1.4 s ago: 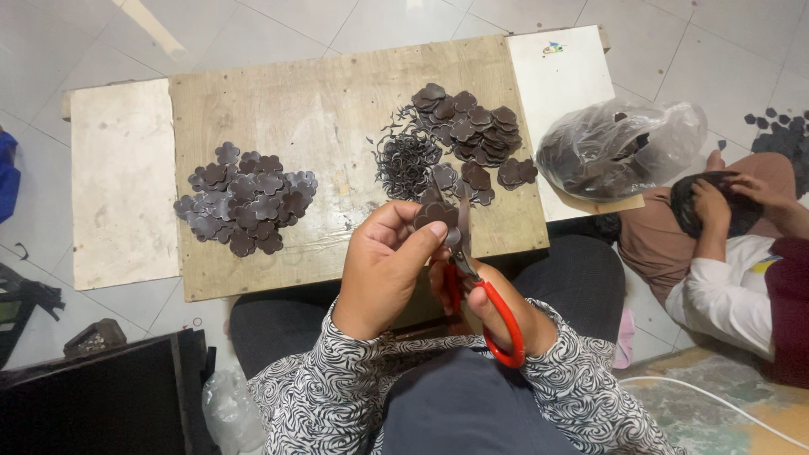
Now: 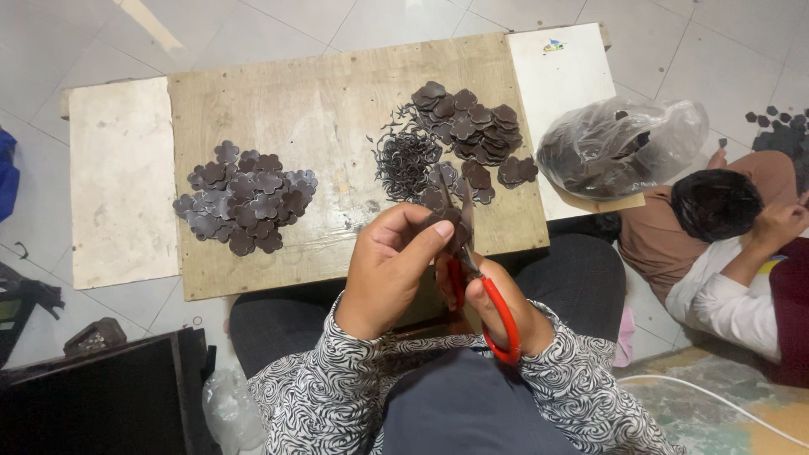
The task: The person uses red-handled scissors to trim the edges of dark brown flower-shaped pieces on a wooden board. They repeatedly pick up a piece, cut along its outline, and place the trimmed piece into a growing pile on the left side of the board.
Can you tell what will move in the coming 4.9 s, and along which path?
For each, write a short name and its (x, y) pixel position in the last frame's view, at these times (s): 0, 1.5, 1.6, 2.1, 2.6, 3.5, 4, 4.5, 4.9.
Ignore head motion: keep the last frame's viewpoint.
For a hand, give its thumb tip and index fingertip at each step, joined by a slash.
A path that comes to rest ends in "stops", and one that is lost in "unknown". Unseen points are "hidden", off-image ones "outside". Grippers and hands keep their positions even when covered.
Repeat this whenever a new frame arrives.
dark brown flower-shaped piece: (445, 229) (442, 220) (442, 220) (436, 218) (424, 222) (427, 218) (423, 218) (430, 211) (430, 213)
left hand: (443, 227)/(443, 232) (441, 219)/(440, 220) (441, 218)/(440, 219) (433, 216)/(434, 213) (423, 216)/(425, 213) (438, 221)/(429, 207) (433, 220)/(425, 204) (441, 220)/(441, 216) (438, 224)/(435, 227)
right hand: (481, 287)/(438, 278) (465, 278)/(443, 281) (463, 276)/(447, 285) (463, 281)/(449, 290) (459, 281)/(450, 292) (471, 278)/(458, 294) (468, 279)/(462, 295) (471, 274)/(463, 289) (470, 277)/(457, 290)

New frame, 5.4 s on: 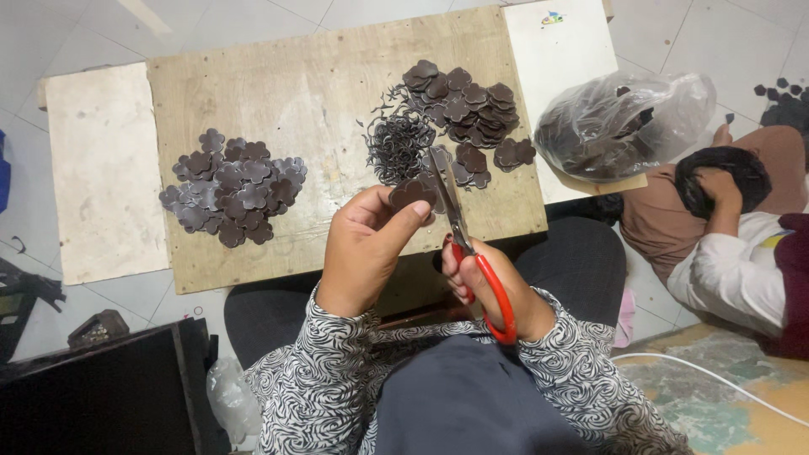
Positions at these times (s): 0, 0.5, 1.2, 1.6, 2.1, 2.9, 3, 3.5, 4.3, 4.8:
left hand: (418, 208)/(419, 205) (416, 203)/(421, 204) (421, 208)/(421, 200) (420, 208)/(421, 200) (423, 205)/(424, 199) (420, 208)/(420, 195) (419, 207)/(419, 195) (415, 207)/(413, 194) (408, 204)/(389, 176) (415, 210)/(394, 185)
right hand: (465, 260)/(452, 275) (453, 274)/(435, 278) (452, 275)/(436, 278) (451, 272)/(446, 282) (459, 277)/(439, 279) (459, 276)/(443, 279) (457, 276)/(444, 279) (455, 272)/(450, 284) (452, 272)/(451, 282) (453, 281)/(448, 282)

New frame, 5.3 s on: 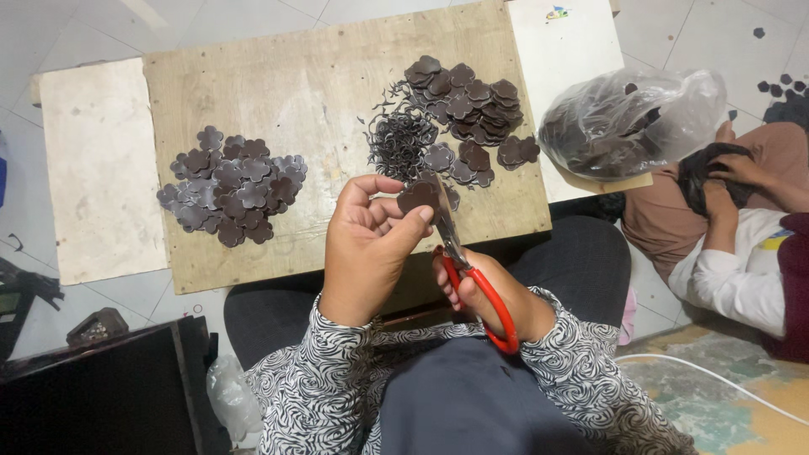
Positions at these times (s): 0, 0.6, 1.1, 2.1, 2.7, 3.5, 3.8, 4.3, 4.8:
dark brown flower-shaped piece: (418, 200) (415, 198) (413, 200) (425, 208) (422, 209) (427, 212) (424, 213) (428, 219) (416, 216)
left hand: (423, 211)/(401, 187) (419, 210)/(396, 186) (414, 209)/(390, 185) (426, 213)/(421, 211) (425, 214)/(422, 213) (425, 221)/(431, 226) (423, 214)/(421, 205) (424, 217)/(425, 212) (417, 216)/(416, 209)

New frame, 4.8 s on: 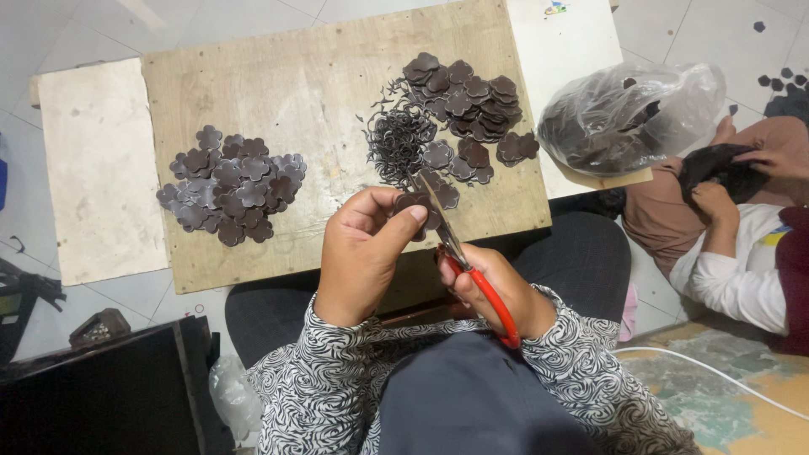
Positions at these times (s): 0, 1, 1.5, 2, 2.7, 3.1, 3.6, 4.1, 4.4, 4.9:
right hand: (461, 283)/(451, 285) (465, 280)/(449, 280) (458, 281)/(437, 271) (473, 282)/(436, 277) (467, 289)/(443, 283) (473, 289)/(447, 285) (460, 275)/(446, 281) (453, 270)/(444, 280) (453, 270)/(445, 282) (451, 264)/(447, 281)

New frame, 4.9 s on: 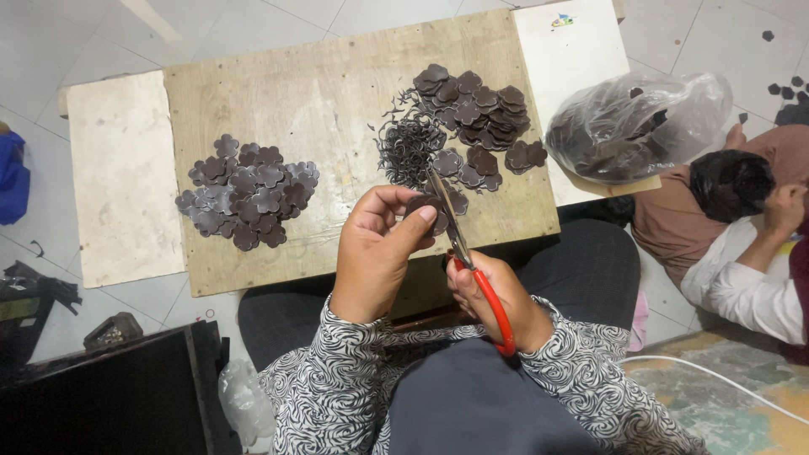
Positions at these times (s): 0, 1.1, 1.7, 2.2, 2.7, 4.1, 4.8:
left hand: (426, 212)/(420, 200) (418, 211)/(421, 209) (421, 214)/(421, 219) (422, 213)/(424, 220) (419, 215)/(421, 219) (427, 212)/(428, 215) (427, 219)/(427, 223)

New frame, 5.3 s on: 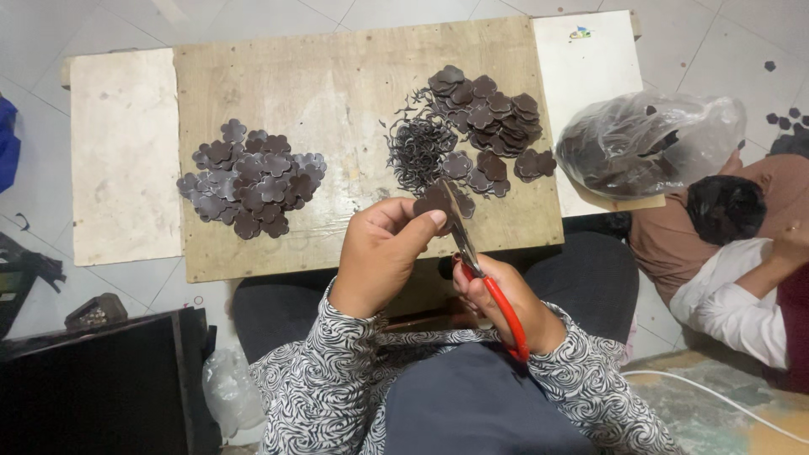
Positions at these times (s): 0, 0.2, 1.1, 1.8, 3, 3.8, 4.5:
dark brown flower-shaped piece: (434, 206) (435, 207) (438, 210) (436, 211) (435, 217) (443, 221) (446, 217)
right hand: (473, 283)/(467, 294) (474, 287)/(465, 295) (477, 285)/(462, 293) (480, 290)/(465, 296) (476, 292)/(462, 297) (486, 294)/(444, 286) (484, 292)/(449, 288)

